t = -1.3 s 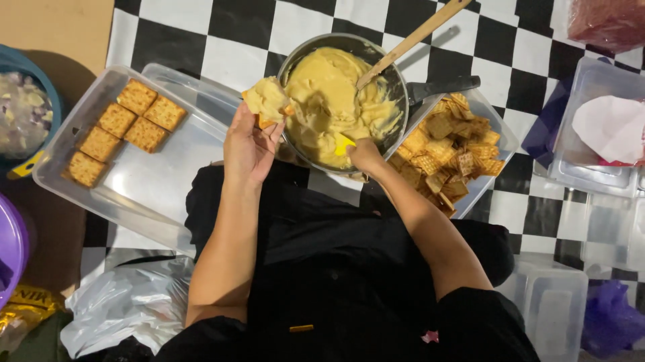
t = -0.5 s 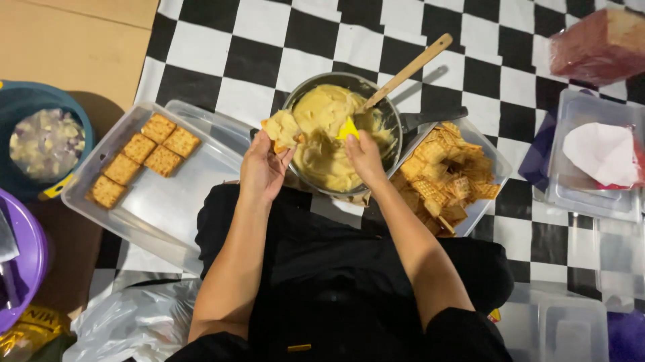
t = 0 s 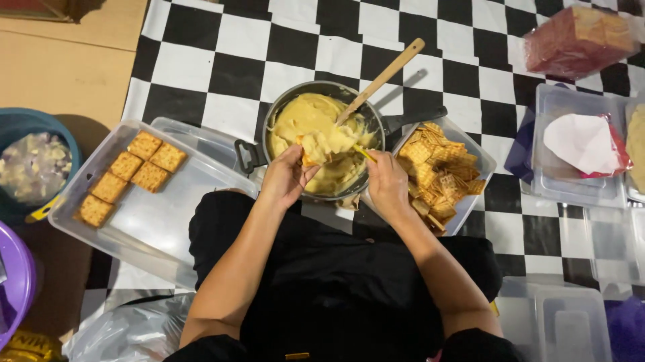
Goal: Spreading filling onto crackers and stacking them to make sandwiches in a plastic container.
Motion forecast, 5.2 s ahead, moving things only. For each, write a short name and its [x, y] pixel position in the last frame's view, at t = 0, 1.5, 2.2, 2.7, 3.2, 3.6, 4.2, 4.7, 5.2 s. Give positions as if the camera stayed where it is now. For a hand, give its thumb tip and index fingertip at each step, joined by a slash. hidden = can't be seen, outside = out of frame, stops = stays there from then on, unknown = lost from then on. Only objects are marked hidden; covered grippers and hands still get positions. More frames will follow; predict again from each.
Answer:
yellow spatula: [363, 152] [405, 158] [372, 164] [371, 194] [372, 185] [374, 178] [355, 191] stops
square cracker spread with filling: [316, 150] [328, 157] [325, 162] [318, 149] [320, 150] [323, 152] [333, 149] [338, 152] [339, 158]
plain square cracker: hidden hidden hidden hidden hidden hidden hidden [438, 150] [374, 152]
left hand: [297, 151]/[303, 145] [309, 159]/[316, 147] [304, 166]/[310, 153] [300, 155]/[305, 140] [300, 157]/[305, 142] [305, 158]/[312, 144] [308, 163]/[318, 141] [315, 172]/[326, 145] [306, 153]/[320, 150]
right hand: [367, 160]/[366, 156] [394, 168]/[389, 174] [372, 171]/[374, 170] [381, 207]/[378, 203] [378, 193]/[379, 195] [371, 197]/[380, 195] [413, 175]/[430, 166] [425, 146]/[430, 143] [385, 156]/[385, 152]

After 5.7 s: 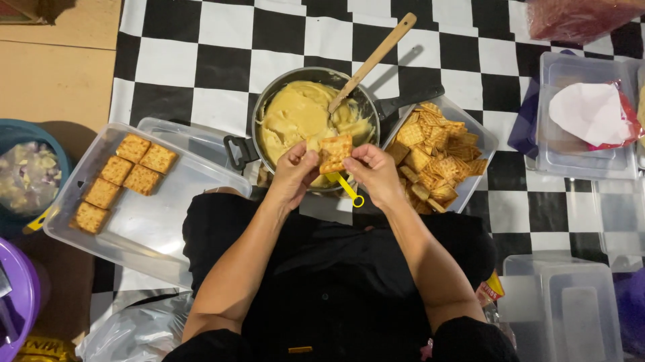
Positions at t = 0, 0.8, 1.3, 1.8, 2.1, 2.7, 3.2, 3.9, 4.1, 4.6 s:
yellow spatula: [344, 184] [344, 184] [344, 184] [344, 184] [344, 184] [344, 184] [326, 174] [355, 145] [350, 152] [345, 158]
square cracker spread with filling: [322, 152] [331, 160] [329, 161] [329, 160] [329, 160] [307, 157] [306, 156] [307, 153] [308, 156] [306, 163]
plain square cracker: [336, 153] [333, 163] [330, 164] [330, 164] [330, 163] [308, 158] [307, 158] [312, 157] [311, 160] [308, 166]
left hand: [316, 152]/[318, 141] [337, 173]/[325, 149] [334, 169]/[322, 154] [335, 167]/[323, 155] [335, 167]/[324, 155] [316, 155]/[306, 155] [317, 158]/[305, 156] [314, 162]/[307, 147] [318, 168]/[308, 150] [319, 170]/[309, 152]
right hand: [345, 161]/[350, 158] [333, 182]/[342, 150] [333, 177]/[342, 155] [334, 172]/[342, 155] [335, 175]/[342, 155] [339, 174]/[346, 171] [335, 188]/[338, 186] [360, 161]/[357, 153] [348, 159]/[358, 168] [342, 165]/[356, 172]

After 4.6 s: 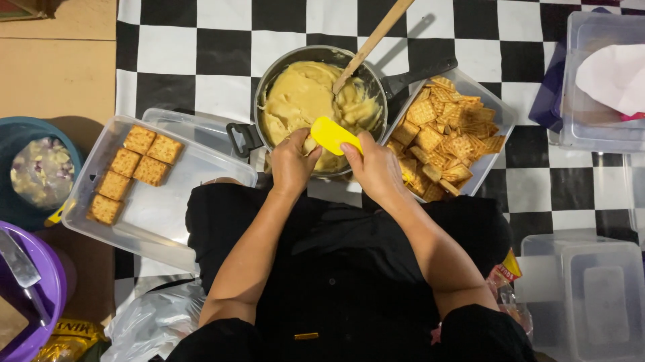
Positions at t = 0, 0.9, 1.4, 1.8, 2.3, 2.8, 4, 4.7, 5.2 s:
yellow spatula: [341, 140] [362, 133] [365, 132] [360, 135] [363, 134] [371, 135] [375, 132] [384, 131] [402, 131]
left hand: [322, 152]/[311, 133] [322, 152]/[313, 136] [323, 147]/[314, 132] [316, 160]/[301, 123] [321, 153]/[309, 140] [322, 150]/[313, 139] [322, 153]/[314, 135] [321, 148]/[307, 136] [323, 150]/[306, 136]
right hand: [343, 146]/[359, 152] [351, 143]/[365, 148] [352, 140]/[365, 148] [346, 144]/[359, 152] [347, 144]/[360, 150] [350, 146]/[363, 153] [358, 142]/[371, 146] [377, 135]/[386, 141] [396, 135]/[406, 140]

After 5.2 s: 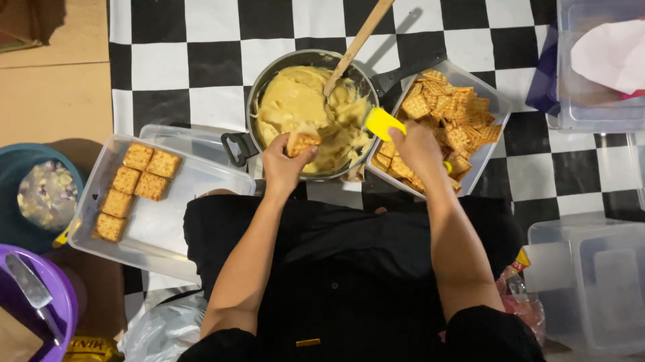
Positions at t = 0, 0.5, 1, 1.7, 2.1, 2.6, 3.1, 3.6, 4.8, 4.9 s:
yellow spatula: [389, 127] [337, 139] [353, 133] [374, 127] [333, 142] [381, 135] [362, 128] [339, 143] [343, 139] [336, 145]
left hand: [319, 152]/[302, 139] [322, 153]/[314, 139] [323, 152]/[315, 140] [315, 148]/[307, 136] [315, 152]/[305, 137] [308, 145]/[290, 141] [318, 157]/[305, 142] [321, 156]/[314, 140] stops
right hand: [393, 130]/[405, 134] [340, 146]/[356, 154] [354, 140]/[368, 145] [372, 133]/[388, 141] [336, 147]/[350, 149] [384, 138]/[395, 143] [361, 136]/[372, 142] [343, 147]/[356, 156] [345, 143]/[359, 141] [337, 150]/[353, 153]

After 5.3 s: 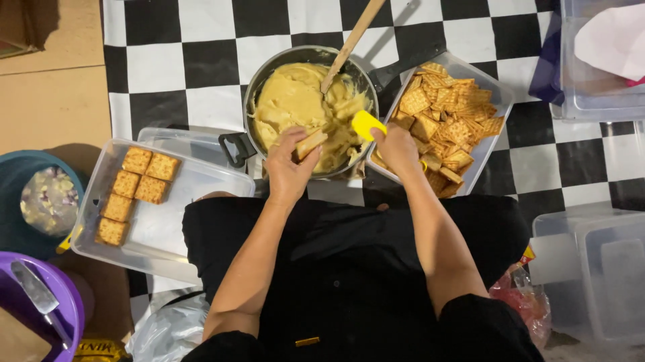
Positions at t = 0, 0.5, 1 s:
yellow spatula: [371, 127] [396, 128] [335, 141]
right hand: [373, 131]/[385, 135] [396, 132]/[411, 138] [336, 147]/[352, 152]

